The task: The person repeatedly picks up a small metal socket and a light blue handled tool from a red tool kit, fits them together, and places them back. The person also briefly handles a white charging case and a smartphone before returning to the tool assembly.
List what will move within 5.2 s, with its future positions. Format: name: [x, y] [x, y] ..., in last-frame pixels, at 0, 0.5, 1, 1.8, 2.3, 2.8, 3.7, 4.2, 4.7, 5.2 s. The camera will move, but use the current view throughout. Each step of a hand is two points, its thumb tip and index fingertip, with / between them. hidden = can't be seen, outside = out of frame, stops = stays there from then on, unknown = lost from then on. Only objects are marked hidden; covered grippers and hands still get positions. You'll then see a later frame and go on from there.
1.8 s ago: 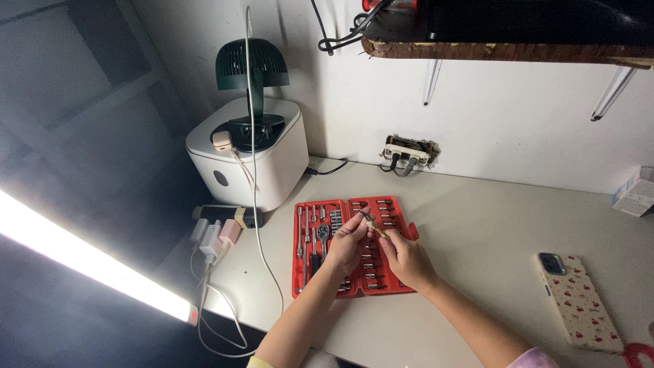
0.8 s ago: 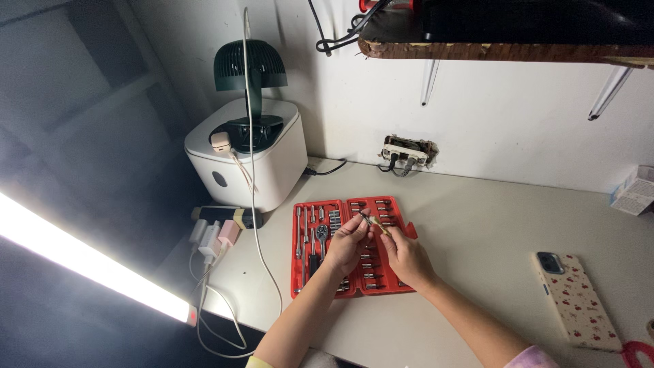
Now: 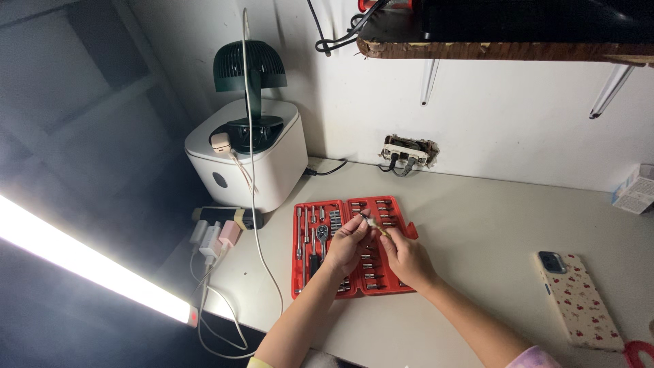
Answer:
small metal bit socket: [365, 217] [367, 219] [368, 221] [371, 224] [374, 226] [376, 227] [385, 232] [382, 235] stops
left hand: [363, 223]/[369, 211] [366, 224]/[372, 213] [368, 227]/[375, 218] [371, 230]/[376, 217] [372, 230]/[378, 219] [373, 232]/[379, 220] [375, 243]/[370, 222] outside [389, 345]/outside outside

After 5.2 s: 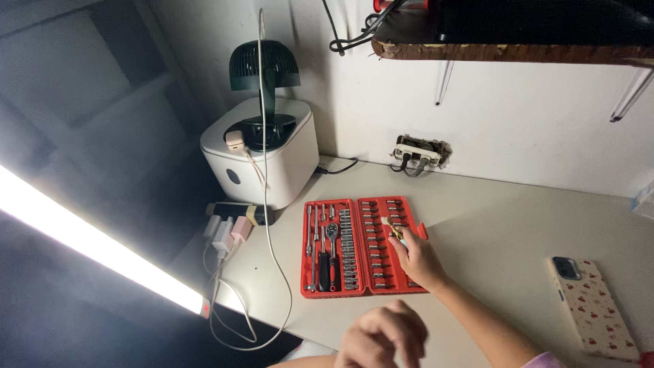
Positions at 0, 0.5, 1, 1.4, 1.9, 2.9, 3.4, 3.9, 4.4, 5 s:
small brush with light blue handle: [399, 237] [398, 237] [412, 225] [411, 227] [401, 230] stops
small metal bit socket: [392, 235] [392, 235] [402, 229] [398, 227] [389, 221] stops
left hand: outside outside [408, 332]/[412, 325] [390, 230]/[390, 221] [385, 230]/[390, 221] stops
right hand: [392, 240]/[394, 231] [391, 241]/[393, 233] [402, 230]/[404, 233] [402, 232]/[400, 237] [398, 233]/[396, 227] stops

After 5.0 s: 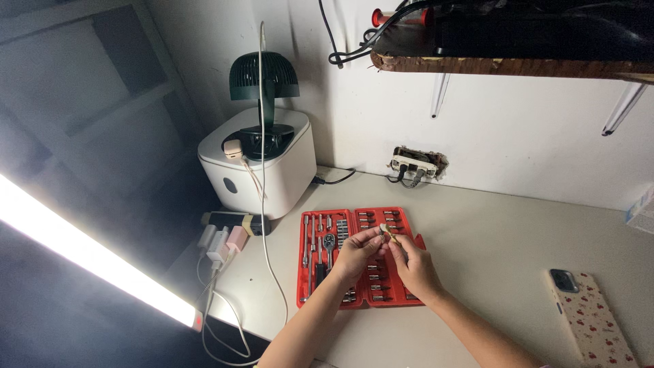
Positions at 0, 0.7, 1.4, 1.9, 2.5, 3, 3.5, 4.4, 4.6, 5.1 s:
small metal bit socket: [382, 233] [374, 228] [371, 226] [372, 227] [371, 226] [372, 227] [374, 228] [379, 234] stops

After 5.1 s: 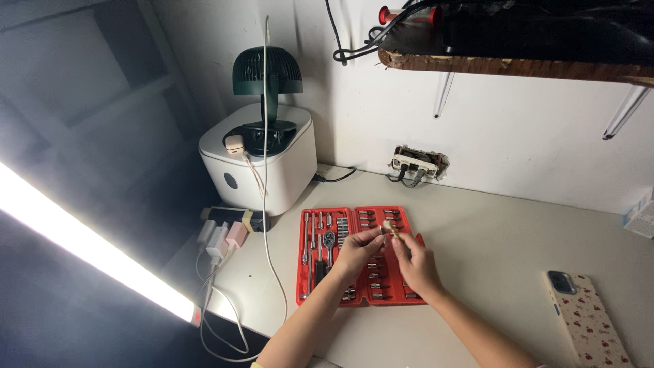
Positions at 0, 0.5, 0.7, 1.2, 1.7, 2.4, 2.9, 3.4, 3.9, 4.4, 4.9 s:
small brush with light blue handle: [401, 240] [411, 232] [409, 235] [407, 241] [413, 242] [405, 250] [406, 249] [440, 230] stops
small metal bit socket: [383, 231] [395, 239] [397, 243] [399, 248] [405, 257] hidden hidden hidden hidden hidden hidden
left hand: [380, 239]/[387, 231] [388, 247]/[393, 237] [388, 251]/[395, 240] [394, 257]/[400, 241] [400, 264]/[405, 252] stops
right hand: [395, 242]/[393, 240] [400, 243]/[398, 235] [400, 247]/[400, 243] [403, 256]/[403, 252] [412, 260]/[413, 256] [409, 263]/[409, 256] [408, 264]/[412, 259] [437, 231]/[438, 225] [440, 239]/[439, 228] stops

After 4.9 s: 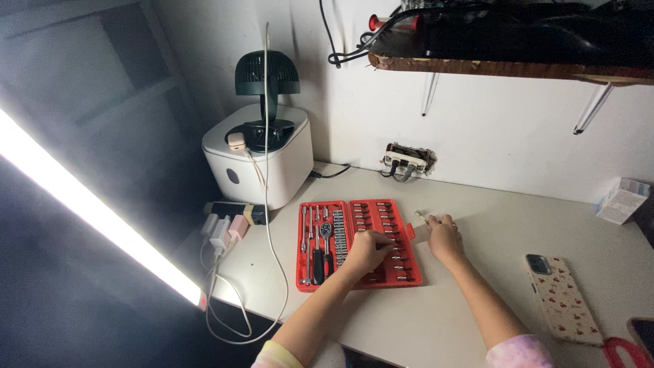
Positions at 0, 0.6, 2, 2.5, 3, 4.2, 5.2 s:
pinkish-white charging case with strap: [237, 142] [234, 142] [352, 198] [371, 213] [371, 216] [380, 230] [376, 221]
left hand: [390, 248]/[392, 241] [244, 145]/[241, 129] [365, 203]/[351, 182] [382, 219]/[368, 198] [380, 224]/[363, 200] [386, 242]/[376, 218] [382, 233]/[370, 212]
right hand: [430, 229]/[430, 218] [426, 228]/[431, 225] [427, 202]/[429, 196] [438, 213]/[441, 211] [459, 200]/[457, 201] [388, 223]/[381, 231] [384, 226]/[379, 216]

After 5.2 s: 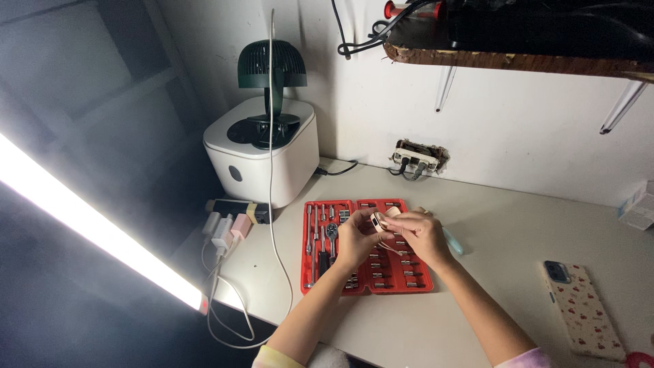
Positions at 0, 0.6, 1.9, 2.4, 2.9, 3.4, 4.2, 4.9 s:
pinkish-white charging case with strap: [383, 221] [389, 223] [344, 209] [321, 208] [310, 208] [310, 210] [307, 208] [320, 217]
left hand: [390, 234]/[377, 212] [391, 239]/[381, 213] [358, 220]/[335, 194] [333, 217]/[312, 193] [322, 218]/[305, 196] [320, 220]/[304, 197] [318, 215]/[304, 195] [333, 227]/[319, 209]
right hand: [392, 227]/[387, 217] [397, 236]/[396, 204] [343, 130]/[338, 123] [270, 22]/[279, 28] [270, 27]/[290, 20] [274, 12]/[281, 15] [345, 171]/[345, 162] [339, 226]/[336, 222]

